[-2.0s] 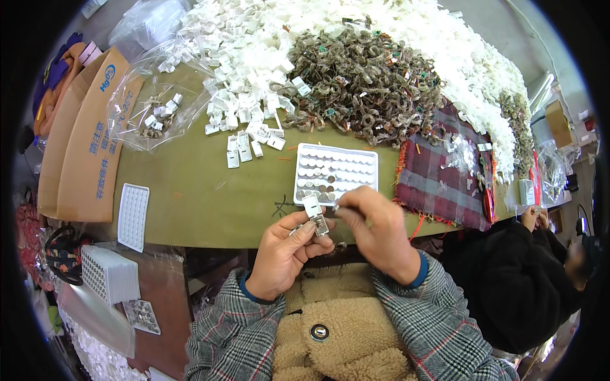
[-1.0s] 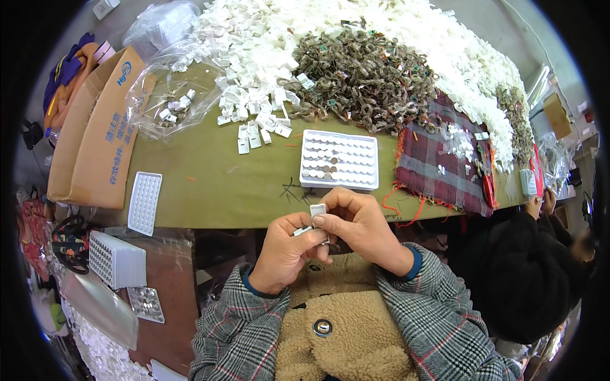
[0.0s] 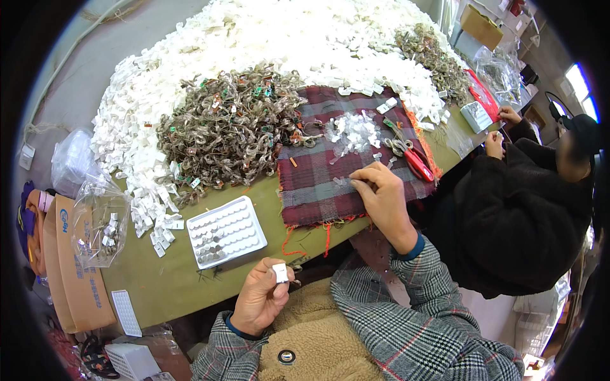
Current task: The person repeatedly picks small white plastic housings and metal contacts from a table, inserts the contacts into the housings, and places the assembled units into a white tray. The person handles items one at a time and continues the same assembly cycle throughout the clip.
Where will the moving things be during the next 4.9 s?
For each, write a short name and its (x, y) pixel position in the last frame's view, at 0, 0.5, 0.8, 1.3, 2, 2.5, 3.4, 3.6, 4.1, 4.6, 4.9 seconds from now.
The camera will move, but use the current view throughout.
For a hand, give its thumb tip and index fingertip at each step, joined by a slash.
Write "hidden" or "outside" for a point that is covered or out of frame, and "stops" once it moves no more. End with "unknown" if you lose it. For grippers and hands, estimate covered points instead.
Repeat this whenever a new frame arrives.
white plastic housing with wire attached: (280, 273) (266, 274) (237, 291) (241, 295) (220, 291) (188, 285) (182, 282) (185, 280) (178, 286) (169, 293) (178, 305)
white hinged plastic housing: (168, 234) (168, 234) (168, 234) (168, 234) (168, 234) (168, 234) (164, 230) (167, 261) (161, 262) (148, 272) (171, 291)
coiled wire bundle with metal contact: hidden hidden hidden hidden hidden hidden hidden hidden hidden (160, 182) (185, 276)
left hand: (267, 269)/(278, 264) (253, 275)/(264, 264) (225, 289)/(238, 276) (234, 295)/(242, 281) (213, 289)/(221, 278) (173, 267)/(181, 257) (169, 264)/(174, 256) (172, 261)/(178, 252) (167, 268)/(173, 255) (157, 277)/(160, 262) (183, 295)/(184, 278)
right hand: (351, 183)/(351, 178) (314, 201)/(311, 198) (254, 289)/(229, 285) (257, 294)/(238, 292) (226, 289)/(220, 287) (183, 231)/(189, 223) (175, 238)/(182, 228) (180, 261)/(181, 253) (197, 176)/(197, 177) (153, 179)/(156, 179) (181, 271)/(177, 267)

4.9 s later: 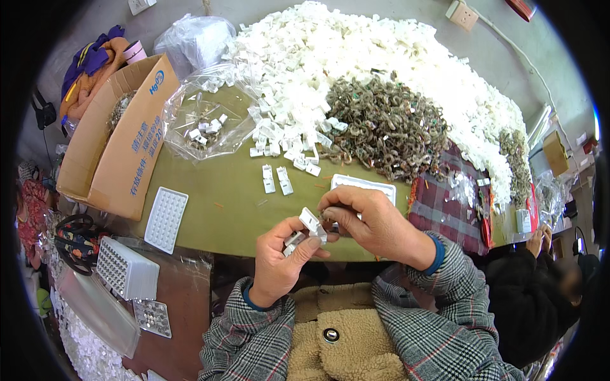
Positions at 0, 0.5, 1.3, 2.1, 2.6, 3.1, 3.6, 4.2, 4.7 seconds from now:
white plastic housing with wire attached: (293, 244) (309, 255) (318, 250) (311, 255) (315, 256) (319, 257) (315, 249) (319, 239) (320, 245)
white hinged plastic housing: (314, 226) (327, 242) (333, 235) (323, 244) (331, 259) (332, 244) (334, 235) (337, 227) (337, 231)
coiled wire bundle with metal contact: (329, 220) (336, 241) (356, 239) (328, 232) (325, 230) (347, 254) (345, 253) (349, 246) (349, 251)
left hand: (314, 236)/(318, 221) (329, 251)/(335, 242) (335, 245)/(336, 235) (337, 251)/(331, 241) (345, 263)/(334, 252) (330, 250)/(335, 241) (333, 246)/(336, 240) (334, 237)/(338, 233) (332, 242)/(337, 233)
right hand: (330, 213)/(323, 208) (340, 246)/(341, 236) (360, 241)/(358, 239) (345, 258)/(345, 244) (351, 262)/(355, 255) (358, 259)/(358, 251) (374, 221)/(372, 214) (369, 206)/(365, 191) (357, 236)/(354, 226)

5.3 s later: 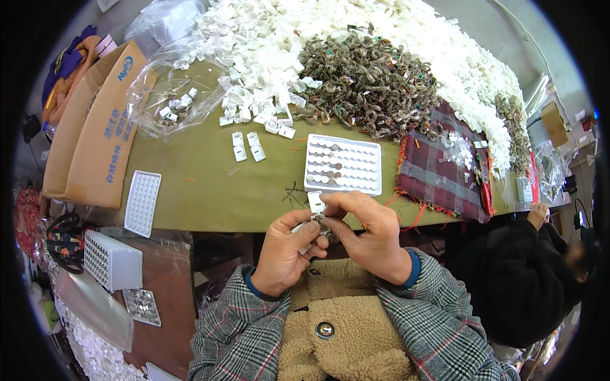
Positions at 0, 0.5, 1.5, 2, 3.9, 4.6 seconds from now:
white plastic housing with wire attached: (298, 230) (292, 215) (301, 233) (299, 232) (317, 230) (319, 234)
white hinged plastic housing: (317, 211) (309, 207) (319, 216) (316, 219) (341, 230) (345, 232)
left hand: (309, 224)/(317, 213) (310, 211)/(313, 210) (311, 225)/(318, 217) (319, 227)/(324, 224) (328, 226)/(339, 217) (335, 231)/(341, 225)
right hand: (332, 219)/(326, 199) (350, 183)/(345, 164) (328, 227)/(322, 212) (332, 215)/(327, 203) (357, 233)/(346, 215) (359, 237)/(349, 215)

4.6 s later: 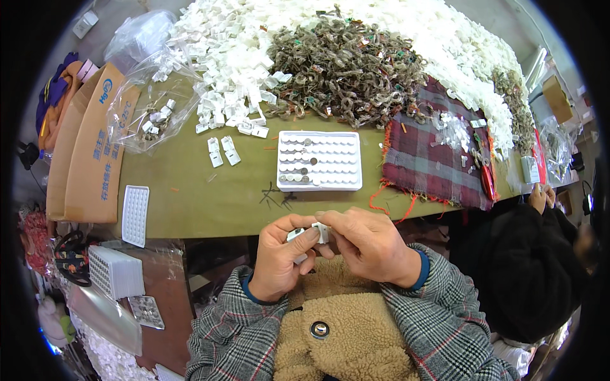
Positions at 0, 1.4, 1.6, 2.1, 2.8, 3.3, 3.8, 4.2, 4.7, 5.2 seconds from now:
white plastic housing with wire attached: (295, 235) (299, 240) (297, 240) (303, 244) (269, 232) hidden hidden hidden hidden hidden
white hinged plastic housing: (321, 232) (323, 240) (321, 239) (328, 248) (290, 229) (224, 217) (220, 203) (235, 214) (235, 216) (249, 249)
white hinged plastic housing: (231, 150) (231, 150) (231, 150) (231, 150) (231, 150) (235, 154) (225, 184) (236, 183) (232, 181) (251, 209)
coiled wire bundle with metal contact: hidden hidden hidden hidden hidden hidden hidden (294, 109) (281, 71) (276, 226)
left hand: (312, 231)/(319, 224) (307, 236)/(322, 227) (305, 235)/(321, 226) (318, 241)/(327, 234) (281, 223)/(291, 214) (215, 194)/(229, 194) (234, 189)/(236, 187) (236, 190)/(247, 182) (229, 188)/(241, 178) (241, 215)/(263, 204)
right hand: (337, 236)/(321, 215) (340, 232)/(337, 220) (336, 235)/(339, 217) (340, 250)/(324, 233) (304, 224)/(299, 223) (249, 147)/(247, 144) (241, 193)/(241, 188) (294, 105)/(297, 100) (279, 58)/(285, 59) (288, 222)/(282, 214)

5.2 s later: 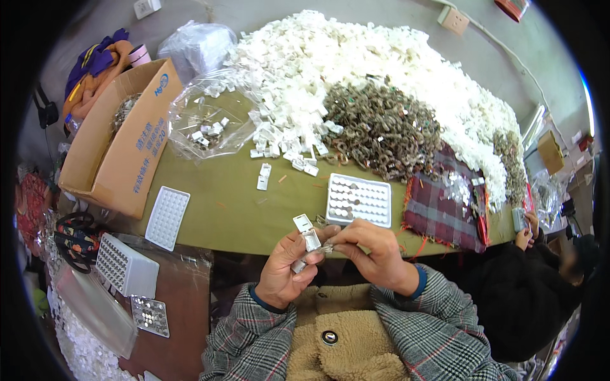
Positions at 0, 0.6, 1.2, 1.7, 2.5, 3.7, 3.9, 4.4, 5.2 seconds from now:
white hinged plastic housing: (298, 266) (324, 285) (321, 283) (328, 273) (337, 260) hidden hidden (339, 284) (320, 254)
white hinged plastic housing: (307, 232) (335, 258) (331, 258) (346, 268) (348, 254) (336, 260) (337, 265) (346, 255) (335, 238)
coiled wire bundle with metal contact: (329, 248) (361, 269) (346, 262) (355, 260) (388, 256) (322, 236) (320, 241) (370, 265) (348, 255)
left hand: (297, 236)/(316, 229) (325, 262)/(344, 253) (322, 262)/(340, 258) (347, 277)/(349, 271) (353, 261)/(355, 251) (350, 264)/(341, 255) (352, 270)/(342, 261) (341, 258)/(353, 253) (332, 247)/(337, 240)
right hand: (338, 246)/(337, 239) (364, 270)/(367, 263) (354, 279)/(354, 272) (361, 268)/(360, 261) (392, 254)/(389, 253) (361, 270)/(364, 260) (360, 270)/(365, 262) (359, 267)/(359, 264) (361, 224)/(363, 215)

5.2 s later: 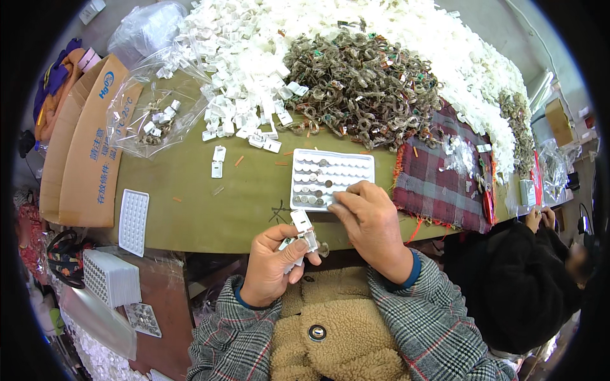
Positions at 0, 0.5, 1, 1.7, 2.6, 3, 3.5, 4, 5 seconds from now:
white hinged plastic housing: (305, 230) (301, 224) (306, 228) (297, 231) (301, 229) (294, 237) (317, 263) (338, 254) (334, 263)
left hand: (301, 242)/(308, 231) (297, 234)/(304, 226) (303, 241)/(308, 232) (298, 241)/(301, 236) (303, 247)/(306, 235) (295, 253)/(303, 245) (303, 259)/(320, 256) (327, 242)/(336, 249) (324, 259)/(332, 248)
right hand: (338, 208)/(340, 198) (341, 194)/(333, 181) (326, 242)/(315, 233) (334, 220)/(331, 203) (314, 242)/(310, 232) (315, 252)/(305, 245) (313, 261)/(315, 245) (351, 269)/(357, 256) (349, 255)/(348, 248)

